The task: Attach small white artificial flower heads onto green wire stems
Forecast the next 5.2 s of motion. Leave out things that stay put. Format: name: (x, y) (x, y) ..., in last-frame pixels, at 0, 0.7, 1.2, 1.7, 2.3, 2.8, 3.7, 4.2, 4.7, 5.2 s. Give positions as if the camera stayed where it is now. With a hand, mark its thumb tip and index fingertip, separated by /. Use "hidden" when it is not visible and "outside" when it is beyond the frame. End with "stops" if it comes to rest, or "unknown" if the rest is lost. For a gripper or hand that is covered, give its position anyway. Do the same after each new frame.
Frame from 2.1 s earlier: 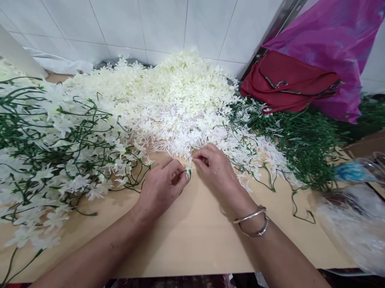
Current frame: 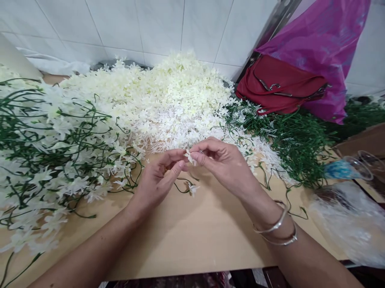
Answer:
green wire stem: (182, 183) (182, 183) (182, 183) (182, 183) (182, 183) (182, 183) (182, 183) (190, 186) (184, 171) (172, 168)
small white flower head: (194, 190) (194, 190) (194, 190) (194, 190) (194, 190) (194, 190) (194, 190) (198, 188) (191, 162) (190, 169)
small white flower head: (190, 156) (191, 154) (187, 159) (186, 159) (188, 156) (190, 158) (198, 150) (201, 150) (202, 150) (185, 176)
left hand: (184, 164)/(186, 154) (177, 153)/(173, 155) (184, 160)/(183, 161) (185, 157)/(183, 160) (190, 161)/(183, 157) (191, 162)/(187, 161) (182, 168)/(189, 167) (189, 194)/(188, 193) (185, 159)/(181, 163) (170, 156)/(168, 157)
right hand: (194, 153)/(192, 156) (196, 155)/(193, 151) (189, 162)/(195, 160) (188, 161)/(195, 153) (189, 159)/(197, 153) (189, 160)/(197, 153) (196, 148)/(203, 151) (200, 150)/(206, 153) (200, 149)/(203, 149) (184, 176)/(186, 177)

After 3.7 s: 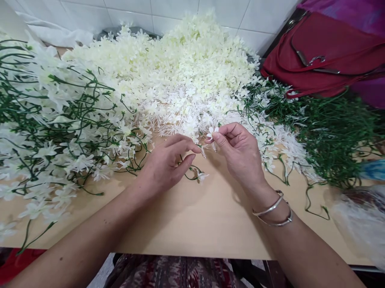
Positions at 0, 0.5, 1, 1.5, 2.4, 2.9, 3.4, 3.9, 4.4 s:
green wire stem: (192, 172) (200, 173) (196, 156) (181, 151) (187, 156) (188, 157) (186, 157) (186, 162) (183, 163)
small white flower head: (203, 177) (207, 176) (204, 146) (202, 154) (198, 168) (195, 174) (188, 178) (192, 178) (192, 176)
small white flower head: (212, 134) (214, 135) (217, 135) (196, 162) (222, 142) (207, 147) (207, 146) (200, 148) (197, 149)
left hand: (192, 154)/(199, 153) (197, 181)/(196, 180) (196, 143)/(191, 147) (179, 139)/(177, 140) (191, 141)/(196, 144) (195, 143)/(194, 150) (194, 144)/(193, 149) (198, 146)/(193, 155) (197, 145)/(192, 154)
right hand: (210, 131)/(217, 136) (213, 135)/(220, 138) (215, 132)/(218, 134) (195, 161)/(197, 163) (219, 142)/(221, 143) (205, 146)/(207, 146) (206, 144)/(208, 144) (197, 147)/(201, 150) (194, 149)/(200, 151)

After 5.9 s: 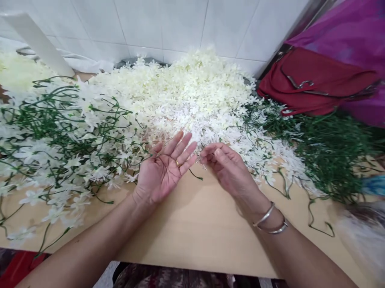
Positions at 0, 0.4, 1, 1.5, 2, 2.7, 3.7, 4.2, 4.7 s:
small white flower head: hidden hidden hidden hidden hidden (190, 145) (219, 158) (218, 169) (226, 182)
left hand: (163, 139)/(178, 130) (140, 123)/(175, 136) (198, 159)/(198, 154) (199, 155)/(203, 150) (199, 145)/(196, 146) (192, 140)/(185, 142) (216, 158)/(211, 159) (218, 173)/(212, 168) (214, 181)/(213, 175)
right hand: (216, 149)/(208, 150) (191, 175)/(197, 174) (231, 162)/(228, 169) (231, 159)/(223, 164) (236, 155)/(233, 156) (237, 153)/(236, 155) (231, 162)/(232, 163) (223, 175)/(216, 174) (228, 181)/(227, 184)

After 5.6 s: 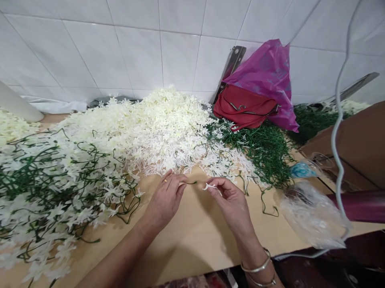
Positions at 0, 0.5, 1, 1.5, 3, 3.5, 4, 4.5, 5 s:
green wire stem: (188, 182) (195, 182) (167, 200) (168, 207) (173, 204) (170, 203) (169, 206) (172, 203) (173, 203)
small white flower head: (209, 186) (216, 188) (185, 188) (179, 193) (181, 193) (179, 193) (177, 189) (180, 191) (180, 193)
left hand: (182, 185)/(188, 184) (196, 182)/(195, 186) (168, 186)/(168, 192) (172, 194)/(174, 197) (174, 196)/(177, 197) (173, 194)/(176, 198) (172, 192)/(174, 193) (173, 194)/(177, 194) (173, 196)/(177, 199)
right hand: (208, 186)/(211, 189) (215, 188)/(218, 189) (183, 188)/(185, 187) (177, 195)/(180, 194) (177, 193)/(180, 193) (175, 191)/(178, 194) (177, 190)/(180, 189) (178, 191)/(179, 187) (176, 190)/(181, 193)

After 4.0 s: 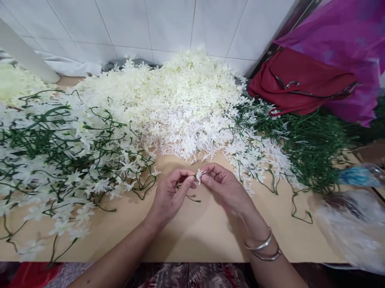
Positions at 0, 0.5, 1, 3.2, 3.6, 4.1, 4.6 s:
small white flower head: (199, 175) (202, 178) (200, 180) (208, 189) (208, 190) (210, 192) (212, 190)
left hand: (193, 177)/(195, 178) (193, 179)/(196, 179) (192, 180)/(196, 185) (192, 187)/(204, 179) (194, 182)/(200, 174) (191, 178)/(194, 170) (196, 156)/(201, 149)
right hand: (200, 176)/(202, 175) (201, 177)/(201, 173) (198, 175)/(202, 180) (213, 147)/(206, 142) (219, 153)/(220, 153) (224, 154)/(220, 148) (235, 150)/(230, 146)

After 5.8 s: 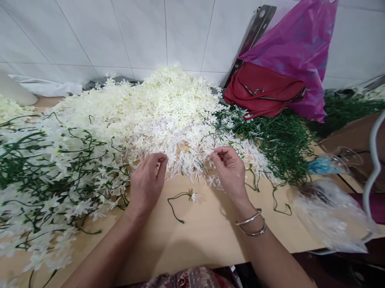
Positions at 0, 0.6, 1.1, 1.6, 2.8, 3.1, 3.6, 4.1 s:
small white flower head: hidden (173, 169) (176, 165) (178, 170) (168, 175) (174, 174) (175, 164) (189, 167)
left hand: (166, 160)/(167, 160) (175, 168)/(169, 164) (179, 163)/(177, 163) (182, 166)/(178, 170) (172, 173)/(166, 176) (175, 175)/(172, 174) (178, 164)/(175, 163) (190, 167)/(193, 166)
right hand: (213, 154)/(214, 153) (215, 153)/(214, 152) (190, 169)/(183, 169) (198, 163)/(197, 157) (203, 161)/(203, 163) (198, 164)/(195, 165) (196, 165)/(196, 164) (195, 168)/(197, 169)

